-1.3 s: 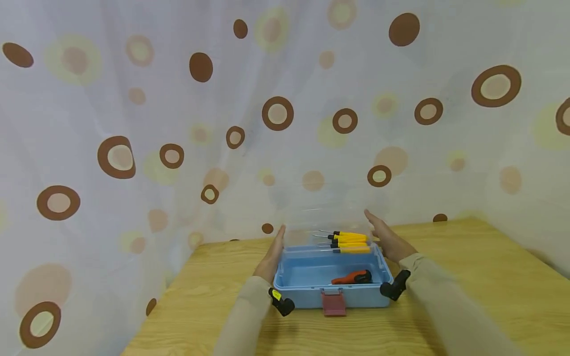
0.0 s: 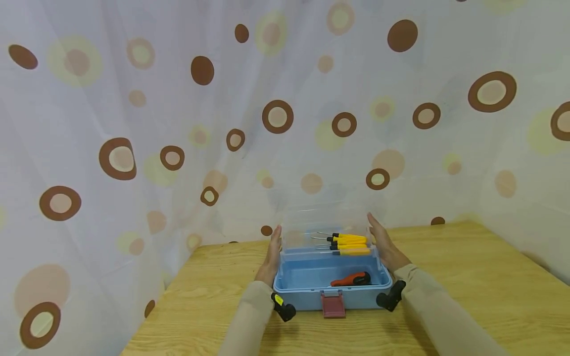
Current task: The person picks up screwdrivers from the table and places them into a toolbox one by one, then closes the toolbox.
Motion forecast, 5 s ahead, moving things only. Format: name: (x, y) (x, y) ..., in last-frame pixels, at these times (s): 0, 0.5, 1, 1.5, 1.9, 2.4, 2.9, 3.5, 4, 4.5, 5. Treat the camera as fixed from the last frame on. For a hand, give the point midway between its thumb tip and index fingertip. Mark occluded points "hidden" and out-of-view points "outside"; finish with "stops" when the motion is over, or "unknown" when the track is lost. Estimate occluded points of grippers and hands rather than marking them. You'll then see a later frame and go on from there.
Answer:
left hand: (287, 225) (285, 225) (281, 224) (279, 225) (282, 225) (282, 221) (281, 222) (278, 225) (278, 230) (281, 236) (280, 241)
right hand: (372, 213) (372, 213) (375, 212) (376, 211) (375, 213) (377, 211) (376, 209) (377, 211) (378, 214) (378, 222) (382, 230)

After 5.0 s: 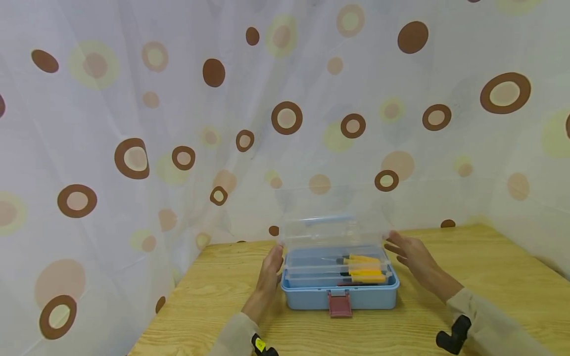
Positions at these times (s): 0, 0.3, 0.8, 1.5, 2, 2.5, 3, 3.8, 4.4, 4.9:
left hand: (288, 242) (290, 244) (293, 251) (295, 261) (296, 265) (297, 268) (297, 269) (296, 263) (309, 249) (334, 266)
right hand: (391, 231) (392, 236) (394, 243) (393, 252) (393, 256) (393, 257) (392, 258) (396, 262) (392, 304) (357, 309)

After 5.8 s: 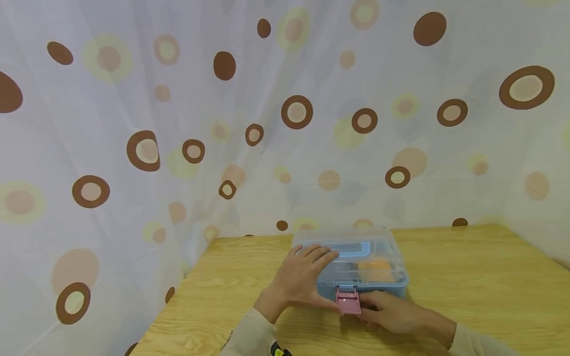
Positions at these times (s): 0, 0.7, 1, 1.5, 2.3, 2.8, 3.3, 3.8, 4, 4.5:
left hand: (345, 276) (345, 270) (345, 267) stops

